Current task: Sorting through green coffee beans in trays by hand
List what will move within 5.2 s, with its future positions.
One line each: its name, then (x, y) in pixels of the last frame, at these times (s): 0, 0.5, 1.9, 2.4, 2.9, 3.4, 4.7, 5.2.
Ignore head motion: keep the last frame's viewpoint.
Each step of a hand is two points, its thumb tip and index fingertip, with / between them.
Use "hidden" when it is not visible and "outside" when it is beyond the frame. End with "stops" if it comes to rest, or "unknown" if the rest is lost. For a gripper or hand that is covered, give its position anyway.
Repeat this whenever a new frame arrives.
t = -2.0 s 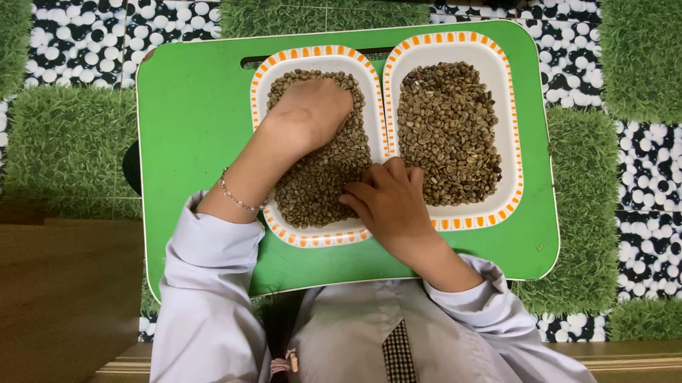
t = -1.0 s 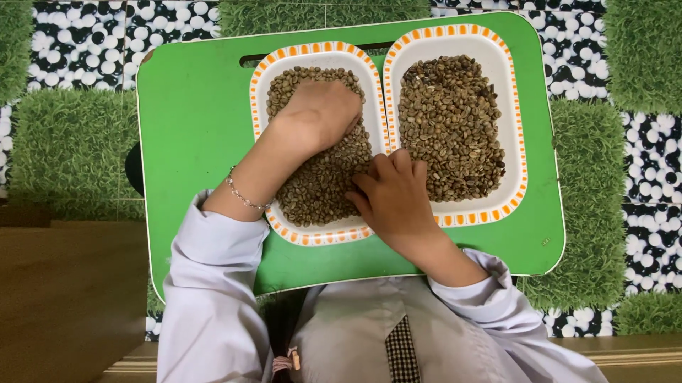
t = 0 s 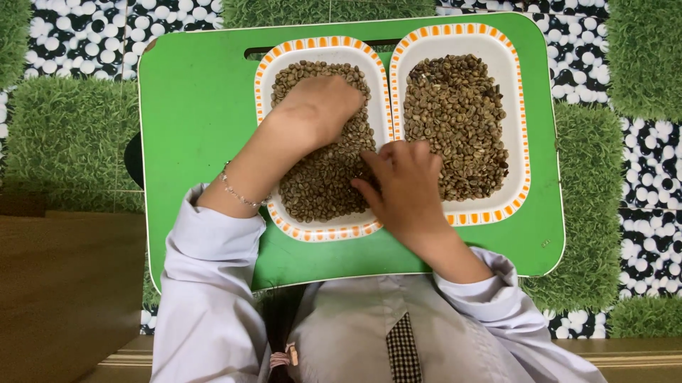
left hand: (336, 119)/(339, 118) (345, 118)/(349, 117) (358, 139)/(367, 119) (351, 130)/(362, 118) (373, 111)/(384, 117) (409, 126)/(413, 125) (384, 118)/(382, 114) (336, 131)/(339, 131)
right hand: (356, 184)/(363, 157) (353, 179)/(363, 168) (348, 204)/(356, 180) (348, 191)/(354, 182) (404, 162)/(418, 141) (350, 202)/(356, 183) (356, 193)/(366, 198) (347, 191)/(359, 196)

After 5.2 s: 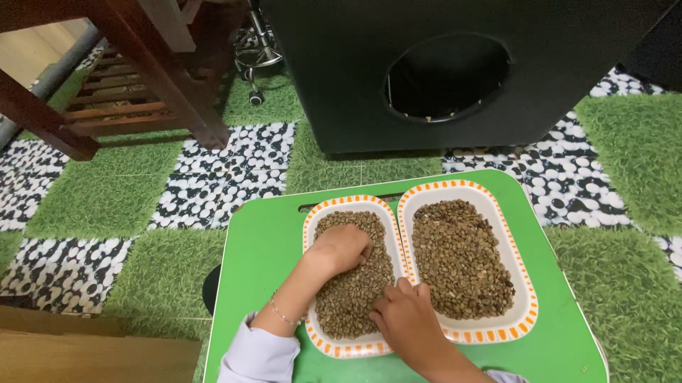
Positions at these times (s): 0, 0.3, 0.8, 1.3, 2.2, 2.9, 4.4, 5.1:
left hand: (360, 260)/(363, 260) (362, 267)/(353, 258) (400, 268)/(392, 268) (388, 265)/(372, 251) (388, 230)/(396, 230) (354, 271)/(350, 249) (352, 281)/(350, 253) (341, 253)/(366, 245)
right hand: (371, 311)/(382, 316) (370, 312)/(382, 315) (423, 290)/(430, 292) (370, 328)/(385, 321) (386, 297)/(394, 302) (359, 335)/(375, 330) (363, 328)/(368, 316) (389, 299)/(390, 299)

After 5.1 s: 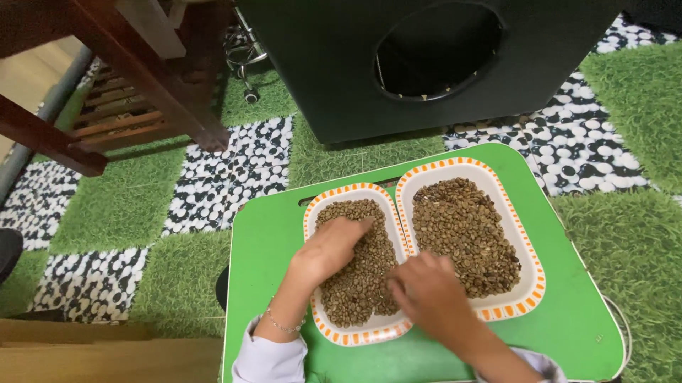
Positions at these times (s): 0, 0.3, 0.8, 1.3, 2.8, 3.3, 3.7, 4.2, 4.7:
left hand: (340, 242)/(365, 232) (431, 240)/(457, 220) (356, 260)/(360, 242) (338, 249)/(345, 232) (338, 225)/(339, 230) (418, 219)/(420, 235) (352, 250)/(354, 235) (340, 229)/(349, 232) (368, 216)/(357, 227)
right hand: (391, 283)/(393, 283) (426, 257)/(441, 250) (373, 303)/(381, 307) (374, 285)/(386, 295) (396, 267)/(398, 261) (387, 282)/(394, 274) (368, 287)/(370, 281) (364, 290)/(367, 283) (374, 281)/(384, 275)

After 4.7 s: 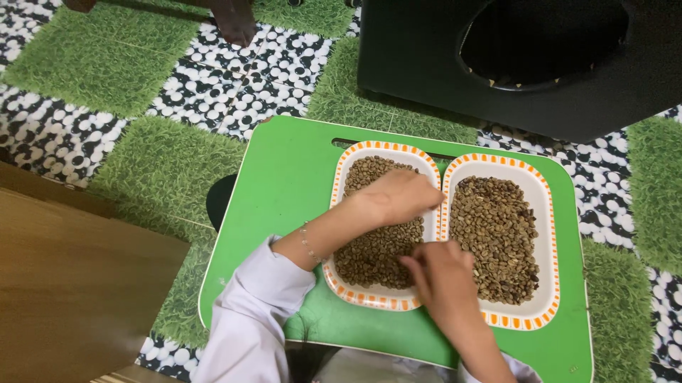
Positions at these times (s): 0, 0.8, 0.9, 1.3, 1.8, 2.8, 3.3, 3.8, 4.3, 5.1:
left hand: (431, 198)/(420, 206) (393, 215)/(392, 217) (394, 218)/(390, 218) (404, 215)/(408, 214) (405, 205)/(406, 207) (398, 214)/(394, 218) (403, 232)/(393, 223) (427, 218)/(426, 229) (453, 225)/(459, 229) (402, 223)/(404, 215)
right hand: (403, 263)/(414, 261) (386, 282)/(400, 269) (387, 278)/(396, 267) (391, 270)/(397, 271) (426, 257)/(425, 251) (391, 267)/(399, 273) (464, 258)/(469, 257) (382, 276)/(388, 258) (382, 272)/(392, 271) (417, 261)/(427, 258)

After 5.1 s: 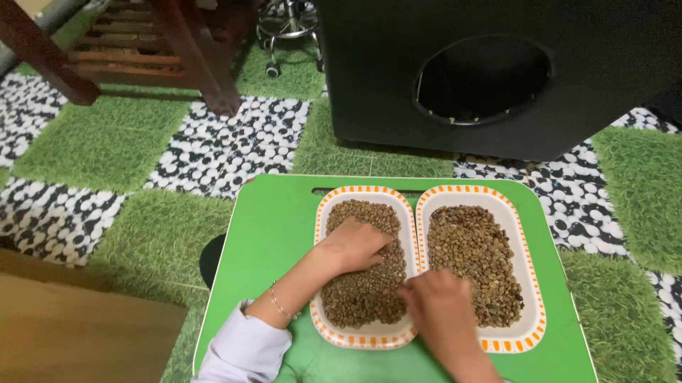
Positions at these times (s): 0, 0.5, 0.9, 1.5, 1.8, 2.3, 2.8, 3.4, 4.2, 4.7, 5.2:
left hand: (379, 259)/(381, 251) (385, 256)/(381, 260) (379, 260)/(374, 259) (404, 246)/(402, 249) (465, 260)/(461, 252) (382, 250)/(377, 242) (378, 240)/(381, 225) (364, 243)/(367, 250) (424, 261)/(437, 247) (360, 256)/(367, 258) (403, 249)/(402, 251)
right hand: (398, 294)/(408, 290) (374, 312)/(386, 308) (371, 312)/(381, 314) (379, 302)/(393, 305) (440, 296)/(460, 275) (354, 326)/(341, 307) (389, 291)/(371, 275) (384, 301)/(382, 299) (444, 280)/(456, 283) (393, 291)/(399, 289) (454, 277)/(464, 275)

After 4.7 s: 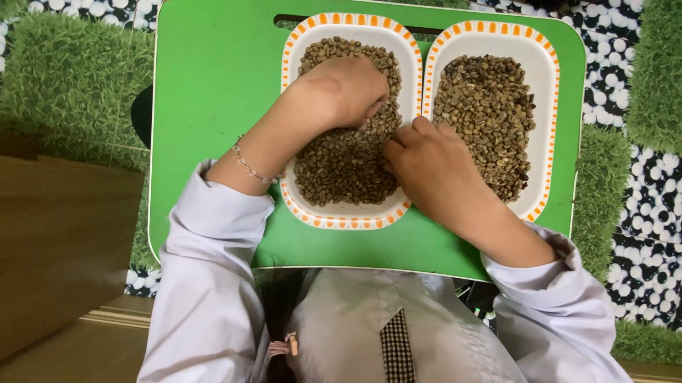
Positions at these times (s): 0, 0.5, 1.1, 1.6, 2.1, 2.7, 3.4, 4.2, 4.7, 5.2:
left hand: (352, 116)/(361, 119) (414, 109)/(411, 111) (388, 110)/(379, 93) (358, 97)/(362, 99) (372, 99)/(387, 101) (438, 126)/(460, 110) (370, 100)/(365, 107) (432, 95)/(428, 98) (352, 124)/(351, 92) (361, 98)/(361, 99)
right hand: (392, 162)/(398, 159) (478, 150)/(490, 148) (392, 170)/(390, 171) (456, 160)/(469, 153) (394, 161)/(397, 162) (477, 150)/(468, 153) (387, 165)/(385, 161) (427, 156)/(427, 161) (386, 182)/(399, 163) (382, 166)/(391, 156)

